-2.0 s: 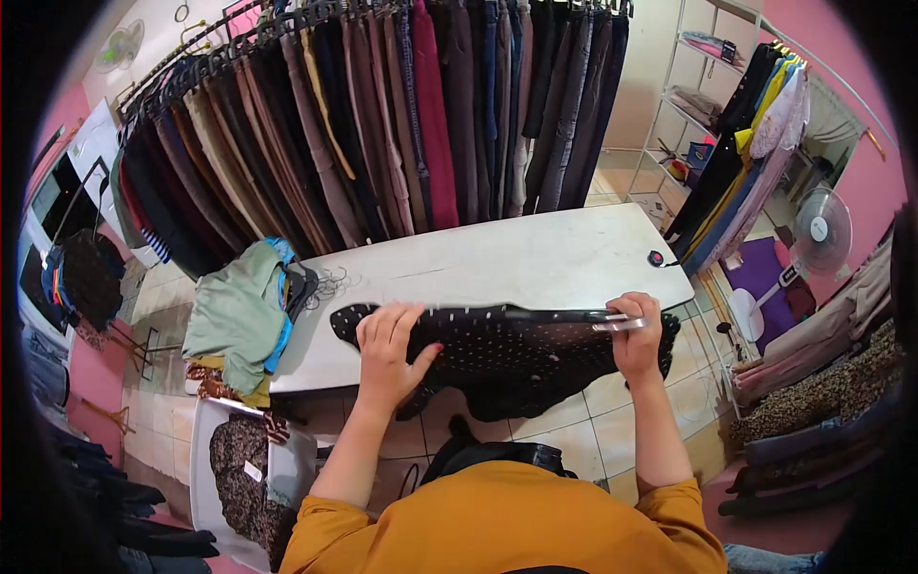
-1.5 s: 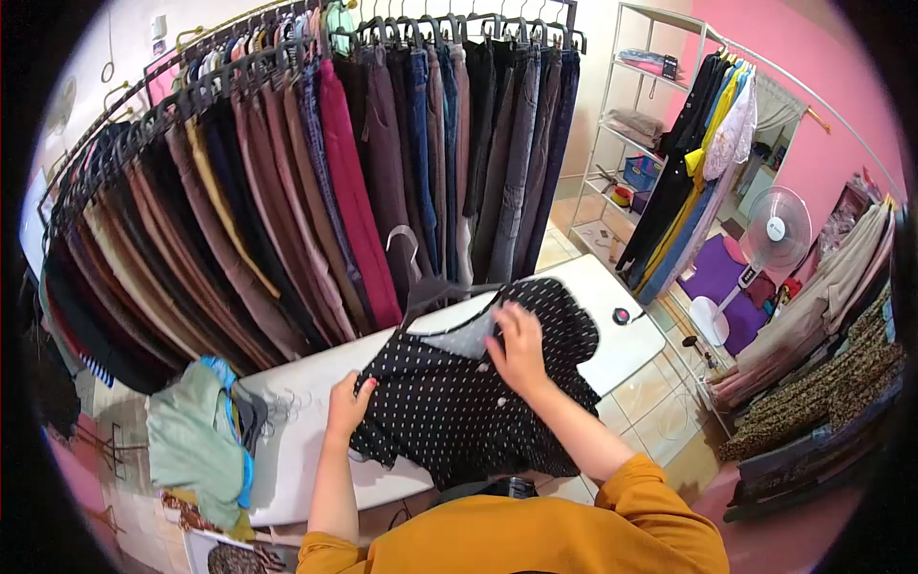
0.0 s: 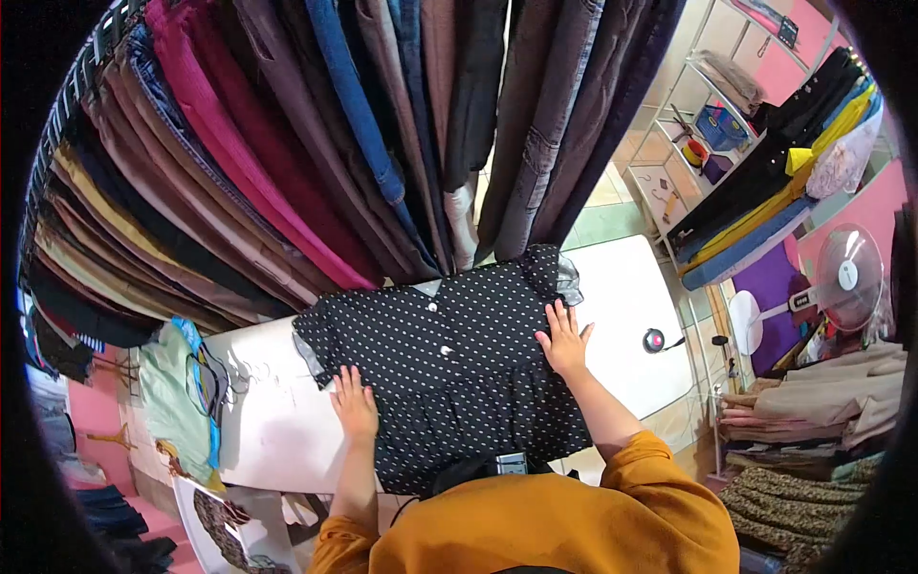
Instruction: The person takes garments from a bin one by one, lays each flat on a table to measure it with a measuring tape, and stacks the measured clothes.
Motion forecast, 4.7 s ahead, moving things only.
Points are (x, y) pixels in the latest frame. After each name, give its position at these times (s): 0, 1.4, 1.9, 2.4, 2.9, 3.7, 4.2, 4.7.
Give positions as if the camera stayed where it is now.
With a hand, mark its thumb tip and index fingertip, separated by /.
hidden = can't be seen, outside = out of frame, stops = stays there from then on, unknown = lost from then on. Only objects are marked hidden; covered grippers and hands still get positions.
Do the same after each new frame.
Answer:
black polka-dot dress on a hanger: (452, 380) (453, 380) (453, 380) (453, 380) (453, 380) (434, 387) (404, 429) (373, 431)
round black retractable tape measure: (654, 340) (470, 364) (567, 304) (549, 316) (507, 347) (554, 336) (516, 352) (588, 352)
left hand: (368, 390)/(352, 369) (417, 379)/(419, 378) (337, 369)/(338, 371) (366, 367)/(365, 368) (396, 420)/(363, 408) (346, 474)/(341, 470) (319, 504)/(315, 501) (260, 480)/(250, 479)
right hand: (538, 333)/(549, 306) (477, 376)/(466, 366) (577, 309)/(566, 301) (554, 327)/(546, 314) (511, 360)/(508, 344) (551, 351)/(556, 339) (519, 364)/(522, 350) (469, 403)/(467, 388)

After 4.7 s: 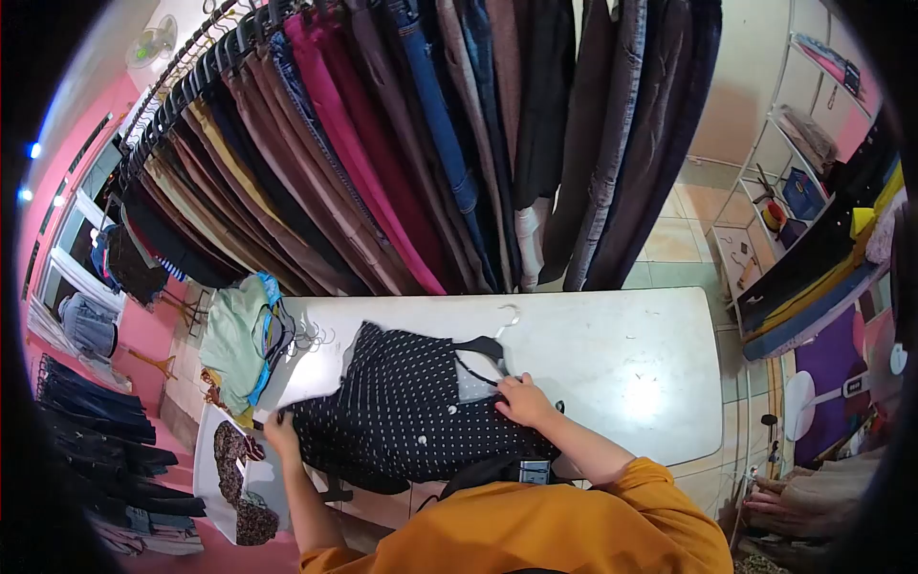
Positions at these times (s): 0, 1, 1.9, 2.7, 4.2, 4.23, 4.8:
black polka-dot dress on a hanger: (409, 413) (544, 379) (535, 378) (535, 378) (535, 378) (535, 378) (551, 363)
round black retractable tape measure: (620, 389) (712, 409) (620, 373) (570, 356) (629, 394) (612, 397) (746, 414)
left hand: (290, 415)/(282, 412) (412, 399)/(393, 379) (379, 360)/(375, 340) (345, 369)/(346, 371) (482, 374)/(486, 371) (497, 378)/(501, 375) (489, 389)/(481, 375)
right hand: (500, 405)/(502, 391) (708, 408)/(718, 399) (610, 375)/(623, 365) (572, 364)/(570, 350) (628, 402)/(633, 389) (616, 404)/(621, 392) (738, 421)/(749, 412)

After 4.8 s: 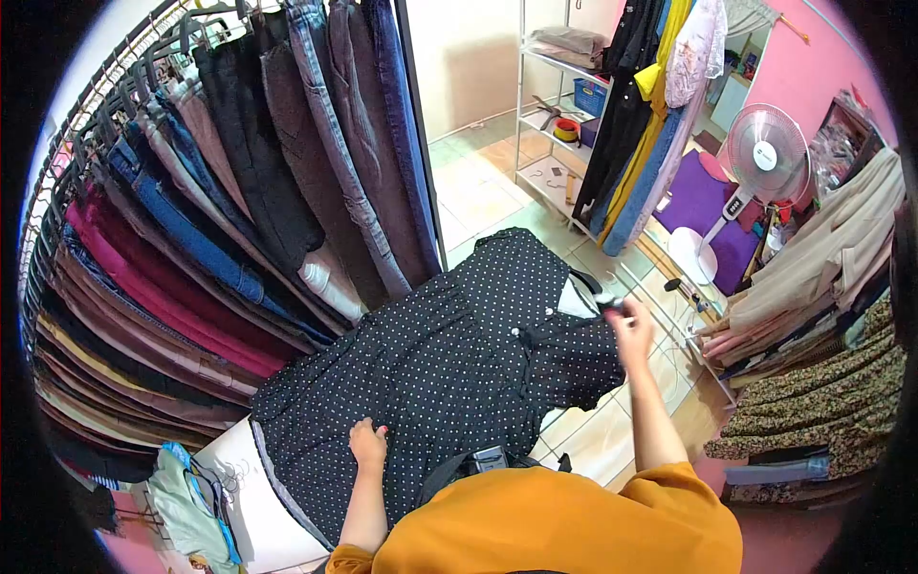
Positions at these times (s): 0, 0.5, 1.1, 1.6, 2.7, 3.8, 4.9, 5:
black polka-dot dress on a hanger: (438, 373) (390, 420) (378, 436) (378, 431) (248, 571) (166, 532) (190, 517) (190, 517)
round black retractable tape measure: (617, 307) (657, 285) (555, 323) stops
left hand: (384, 431)/(370, 423) (288, 488)/(279, 485) (334, 517)/(298, 520) (333, 529)/(316, 534) outside unknown
right hand: (612, 318)/(618, 304) (655, 289)/(664, 280) (513, 361)/(525, 349) (442, 354)/(444, 345) unknown

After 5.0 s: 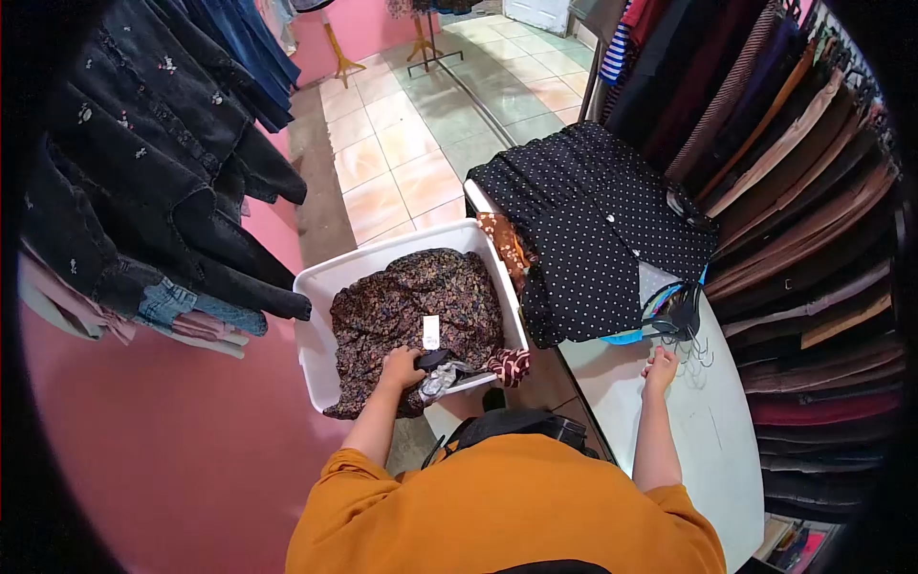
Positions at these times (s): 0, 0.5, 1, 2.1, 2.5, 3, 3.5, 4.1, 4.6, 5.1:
floral dress on a hanger: (416, 319) (416, 339) (545, 456) (687, 543) (682, 498) (686, 477) (684, 481) stops
round black retractable tape measure: outside outside outside outside outside outside outside outside (727, 555) (717, 530)
left hand: (422, 374)/(418, 354) (480, 373)/(469, 362) (671, 511)/(675, 492) (585, 530)/(584, 512) (695, 490)/(713, 478) (727, 436)/(742, 417) (735, 428)/(748, 408) (697, 489)/(711, 471) (707, 502)/(711, 492) (716, 518)/(710, 520)
right hand: (661, 345)/(661, 353) (603, 393)/(602, 386) (619, 519)/(629, 500) outside (749, 497)/(752, 495) (765, 460)/(769, 461) (746, 503)/(756, 497) (722, 564)/(733, 562) (720, 557)/(728, 549) (709, 537)/(725, 522)

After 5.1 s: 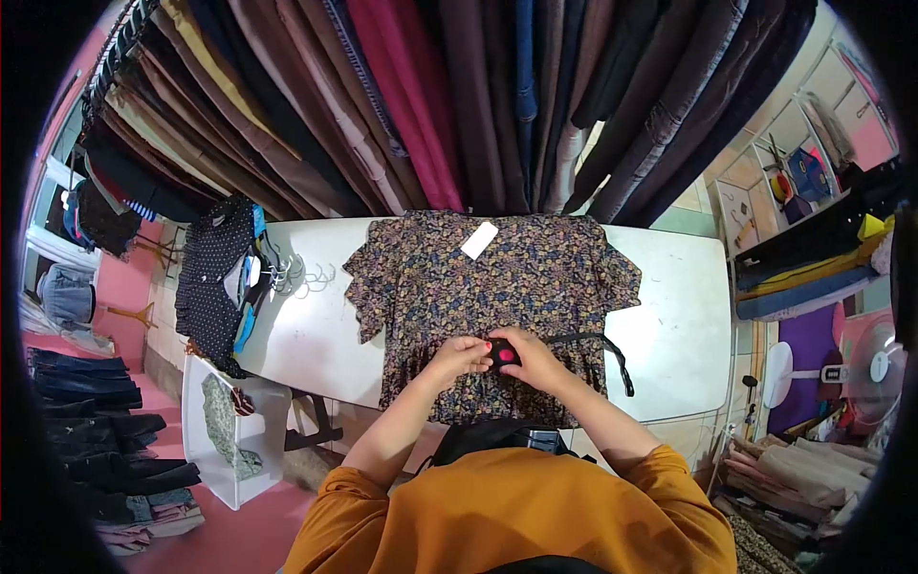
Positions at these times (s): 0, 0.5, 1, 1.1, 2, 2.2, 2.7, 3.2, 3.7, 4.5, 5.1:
floral dress on a hanger: (491, 313) (491, 313) (491, 313) (491, 313) (483, 322) (473, 339) (426, 346) (547, 322) (536, 326) (521, 316) (521, 316)
round black retractable tape measure: (503, 353) (626, 314) (620, 316) (615, 318) (587, 312) (592, 356) (543, 322) (704, 360) (710, 352) (518, 338) (474, 315)
left hand: (487, 343)/(491, 348) (385, 319)/(386, 317) (385, 317)/(383, 318) (395, 319)/(393, 319) (385, 402)/(384, 397) (359, 412)/(362, 407) (299, 365)/(296, 362) (568, 248)/(570, 210) (405, 327)/(374, 314) (423, 320)/(421, 312) (315, 317)/(316, 315)
right hand: (503, 369)/(495, 337) (628, 322)/(620, 308) (626, 329)/(619, 310) (616, 328)/(609, 310) (577, 316)/(589, 303) (579, 366)/(589, 359) (539, 331)/(544, 311) (701, 362)/(711, 355) (707, 353)/(721, 344) (515, 345)/(521, 329) (478, 326)/(462, 310)

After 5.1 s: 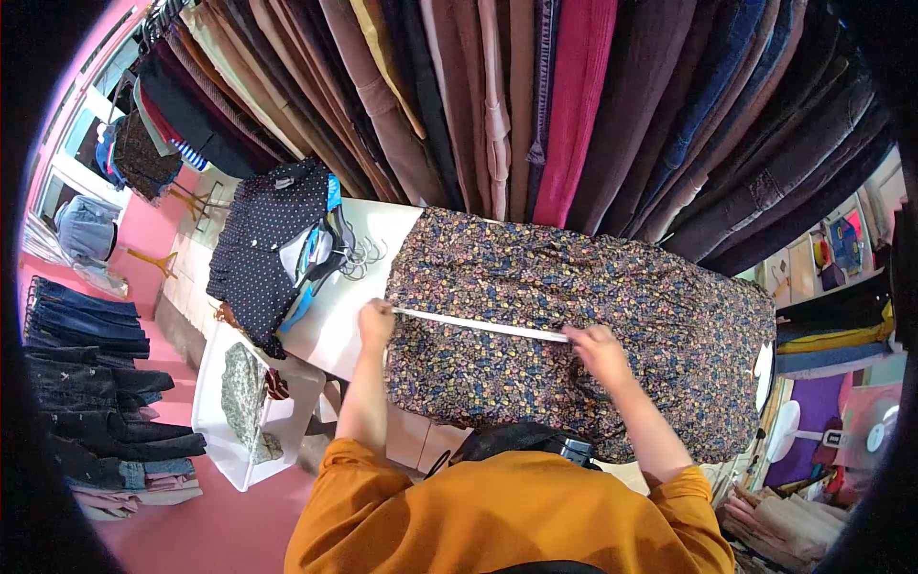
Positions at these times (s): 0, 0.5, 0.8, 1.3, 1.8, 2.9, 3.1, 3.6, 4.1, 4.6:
floral dress on a hanger: (574, 330) (574, 330) (574, 330) (574, 330) (574, 330) (574, 330) (573, 327) (519, 324) (504, 331) (530, 323)
round black retractable tape measure: (575, 337) (642, 349) (644, 351) (664, 357) (771, 386) (732, 390) (772, 390) (831, 384) (753, 347) (753, 347)
left hand: (389, 310)/(391, 308) (382, 307)/(381, 305) (462, 321)/(458, 300) (566, 378)/(558, 337) (567, 377)/(559, 337) (677, 390)/(688, 360) (664, 362)/(665, 340) (535, 359)/(527, 353) (521, 389)/(514, 383) (534, 398)/(529, 387)
right hand: (579, 349)/(568, 332) (650, 361)/(637, 352) (649, 362)/(636, 352) (668, 360)/(671, 352) (762, 388)/(767, 382) (729, 399)/(736, 387) (768, 401)/(778, 393) (831, 387)/(832, 386) (727, 361)/(736, 352) (739, 397)/(750, 380)

